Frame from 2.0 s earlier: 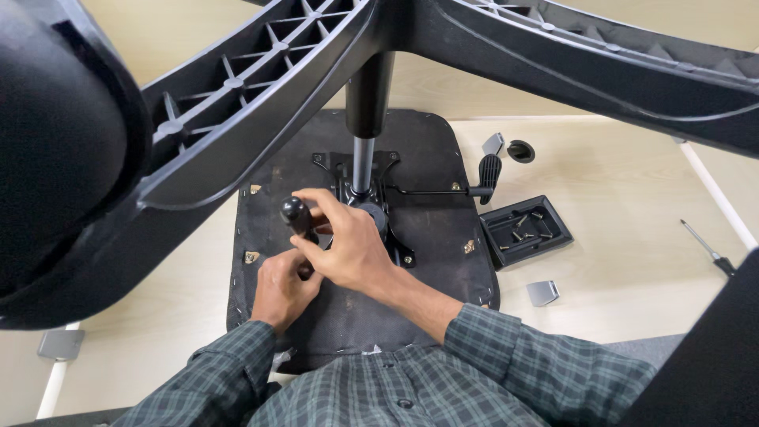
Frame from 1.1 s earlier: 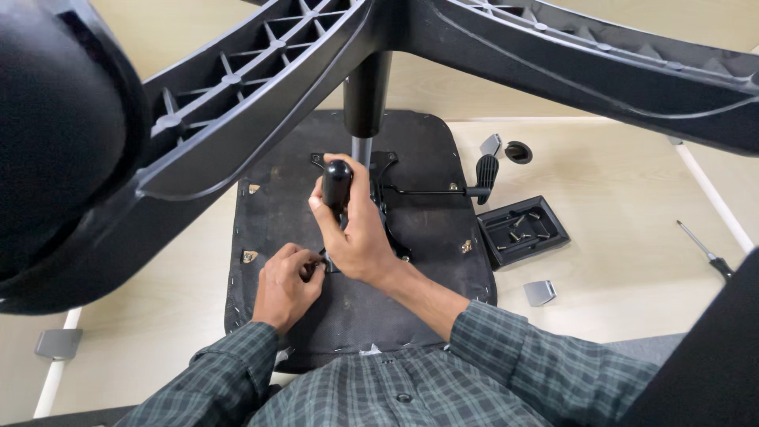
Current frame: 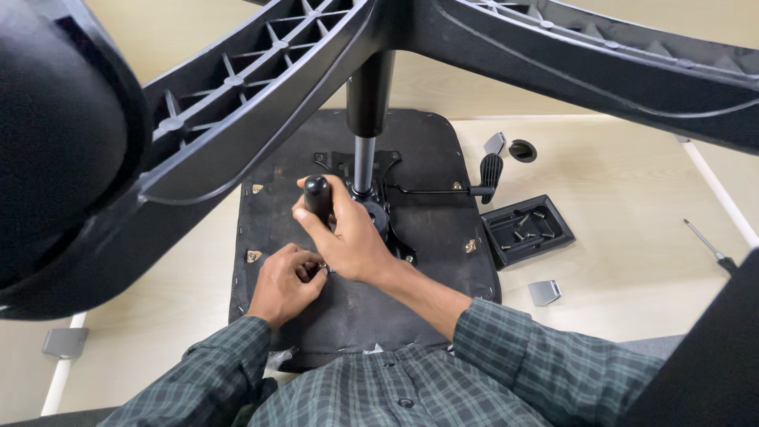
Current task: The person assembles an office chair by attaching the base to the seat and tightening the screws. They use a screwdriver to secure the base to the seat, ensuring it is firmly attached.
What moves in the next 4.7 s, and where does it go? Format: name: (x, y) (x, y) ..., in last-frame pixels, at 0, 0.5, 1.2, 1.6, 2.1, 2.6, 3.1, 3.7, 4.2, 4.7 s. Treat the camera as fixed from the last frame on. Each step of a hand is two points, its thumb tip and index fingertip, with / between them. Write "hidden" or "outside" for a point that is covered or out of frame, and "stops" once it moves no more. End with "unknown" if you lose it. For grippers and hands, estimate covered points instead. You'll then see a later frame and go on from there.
black-handled screwdriver: (319, 206) (323, 202) (321, 205) (304, 217) (306, 213) (323, 207) (326, 207) (311, 213) stops
right hand: (302, 213)/(305, 188) (301, 208)/(319, 192) (310, 220)/(310, 185) (298, 233)/(299, 192) (297, 230)/(296, 192) (319, 224)/(311, 197) (320, 223)/(314, 196) (305, 230)/(295, 184) (295, 234)/(283, 188) (296, 224)/(284, 173)

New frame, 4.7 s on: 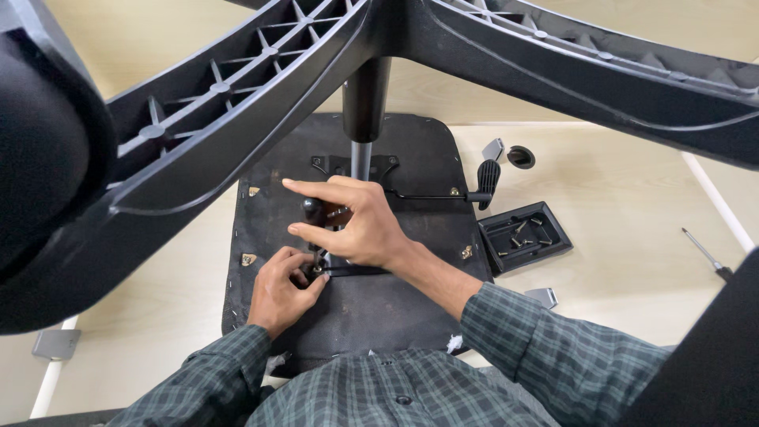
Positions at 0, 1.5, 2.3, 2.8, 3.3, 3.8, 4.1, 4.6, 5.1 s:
black-handled screwdriver: (314, 221) (315, 216) (315, 217) (320, 209) (347, 196) (323, 247) (321, 269) (325, 269) (317, 250)
right hand: (298, 231)/(287, 180) (302, 227)/(306, 186) (304, 229)/(308, 188) (314, 211)/(315, 163) (339, 182)/(332, 150) (316, 257)/(313, 240) (323, 283)/(318, 259) (323, 279)/(316, 258) (306, 267)/(308, 243)

